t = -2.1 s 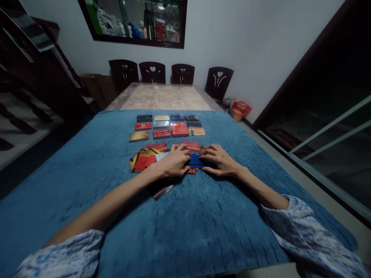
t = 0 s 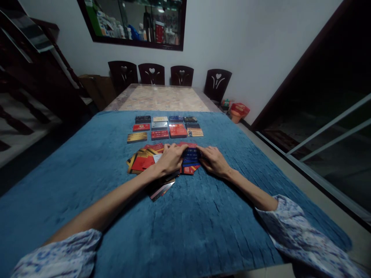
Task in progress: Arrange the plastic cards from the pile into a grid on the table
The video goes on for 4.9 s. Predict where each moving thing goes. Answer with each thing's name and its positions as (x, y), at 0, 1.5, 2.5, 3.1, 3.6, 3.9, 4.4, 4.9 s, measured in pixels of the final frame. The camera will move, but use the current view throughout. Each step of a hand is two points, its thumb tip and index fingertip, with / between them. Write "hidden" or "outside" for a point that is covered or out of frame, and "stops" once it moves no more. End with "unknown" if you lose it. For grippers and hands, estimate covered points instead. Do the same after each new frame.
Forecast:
blue plastic card: (191, 156) (190, 155) (185, 148) (182, 136) (179, 127) (177, 122) (176, 119) (176, 117)
left hand: (181, 157)/(188, 148) (182, 160)/(186, 150) (177, 153)/(179, 147) (175, 140)/(177, 136) (173, 132)/(175, 128) (172, 128)/(173, 124) (171, 123)/(172, 119) (171, 121)/(171, 118)
right hand: (201, 158)/(194, 146) (198, 161)/(193, 149) (193, 154)/(189, 145) (189, 142)/(186, 133) (186, 133)/(183, 126) (184, 129)/(182, 122) (183, 123)/(181, 118) (182, 121)/(180, 117)

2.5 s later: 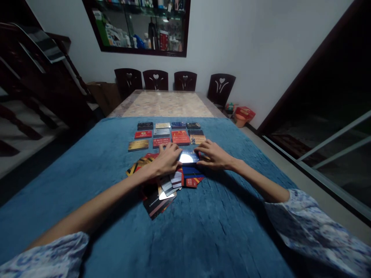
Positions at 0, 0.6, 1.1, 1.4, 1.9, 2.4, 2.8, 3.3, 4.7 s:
blue plastic card: (188, 157) (185, 143) (182, 133) (180, 128) (179, 125) stops
left hand: (179, 163)/(182, 156) (177, 148)/(180, 144) (176, 140)/(177, 135) (174, 135)/(176, 131) (174, 129)/(175, 125) stops
right hand: (196, 164)/(192, 153) (193, 150)/(189, 140) (190, 140)/(186, 132) (187, 135)/(185, 129) (186, 129)/(184, 124) (185, 127)/(183, 123) (185, 128)/(182, 125) (186, 129)/(183, 126) (184, 130)/(181, 121)

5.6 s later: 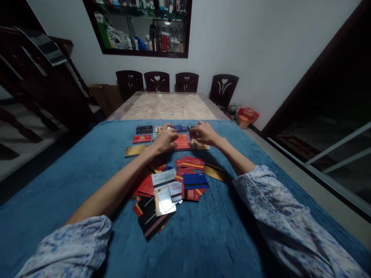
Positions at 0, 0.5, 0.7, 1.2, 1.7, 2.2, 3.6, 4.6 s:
left hand: (176, 143)/(179, 143) (176, 152)/(183, 154) (181, 157)/(184, 159) (183, 165)/(184, 167) (185, 166)/(184, 168) (183, 162)/(185, 166) (181, 160)/(187, 152) (182, 160)/(185, 155)
right hand: (194, 137)/(191, 138) (200, 150)/(197, 152) (201, 155)/(197, 155) (198, 168)/(197, 162) (198, 168)/(197, 163) (201, 164)/(197, 163) (200, 156)/(195, 151) (198, 162)/(192, 152)

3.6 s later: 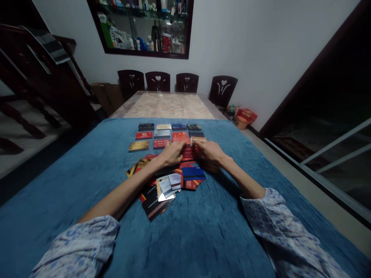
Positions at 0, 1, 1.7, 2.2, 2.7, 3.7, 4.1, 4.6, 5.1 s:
red plastic card: (188, 152) (188, 153) (189, 153) (187, 151) (182, 146) (162, 141) (161, 143) stops
left hand: (180, 155)/(186, 148) (181, 155)/(184, 151) (183, 157)/(185, 152) (181, 156)/(182, 152) (175, 152)/(176, 148) (154, 146)/(158, 141) (154, 148)/(158, 143) stops
right hand: (198, 152)/(193, 147) (196, 157)/(191, 149) (197, 158)/(194, 151) (196, 156)/(193, 150) (190, 153)/(189, 147) (170, 147)/(169, 141) (169, 147)/(167, 142) stops

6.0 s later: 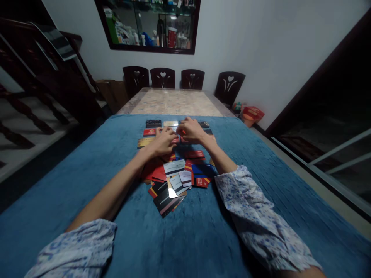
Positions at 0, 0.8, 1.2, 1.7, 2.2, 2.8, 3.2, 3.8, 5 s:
blue plastic card: (201, 171) (201, 171) (203, 169) (203, 170) (202, 167) (200, 161) (200, 159) stops
left hand: (174, 144)/(178, 143) (191, 164)/(194, 164) (197, 173)/(197, 173) (197, 176)/(195, 175) (195, 170)/(194, 173) (190, 160)/(196, 161) (189, 158)/(199, 154) (186, 159)/(196, 152) (189, 162)/(196, 150)
right hand: (181, 133)/(178, 135) (210, 159)/(208, 160) (211, 173)/(207, 167) (212, 178)/(205, 170) (212, 172)/(207, 170) (213, 161)/(207, 158) (213, 160)/(205, 156) (209, 163)/(202, 152) (207, 163)/(203, 150)

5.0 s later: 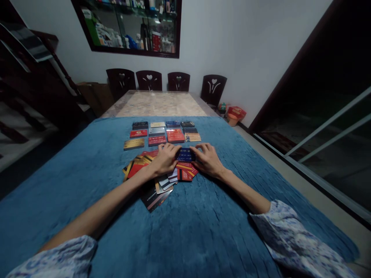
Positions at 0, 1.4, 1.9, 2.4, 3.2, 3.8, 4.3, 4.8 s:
blue plastic card: (185, 154) (183, 154) (182, 151) (180, 145) (177, 135) (176, 127) (175, 125) (173, 124)
left hand: (176, 160)/(182, 149) (175, 158)/(179, 149) (174, 156)/(178, 149) (172, 151)/(176, 144) (170, 140)/(173, 135) (170, 133)/(172, 128) (169, 129)/(170, 125) (168, 128)/(170, 124)
right hand: (193, 160)/(189, 148) (190, 159)/(187, 148) (189, 157)/(186, 146) (188, 151)/(184, 141) (184, 140)/(180, 132) (183, 132)/(180, 126) (181, 128)/(178, 123) (179, 127)/(177, 123)

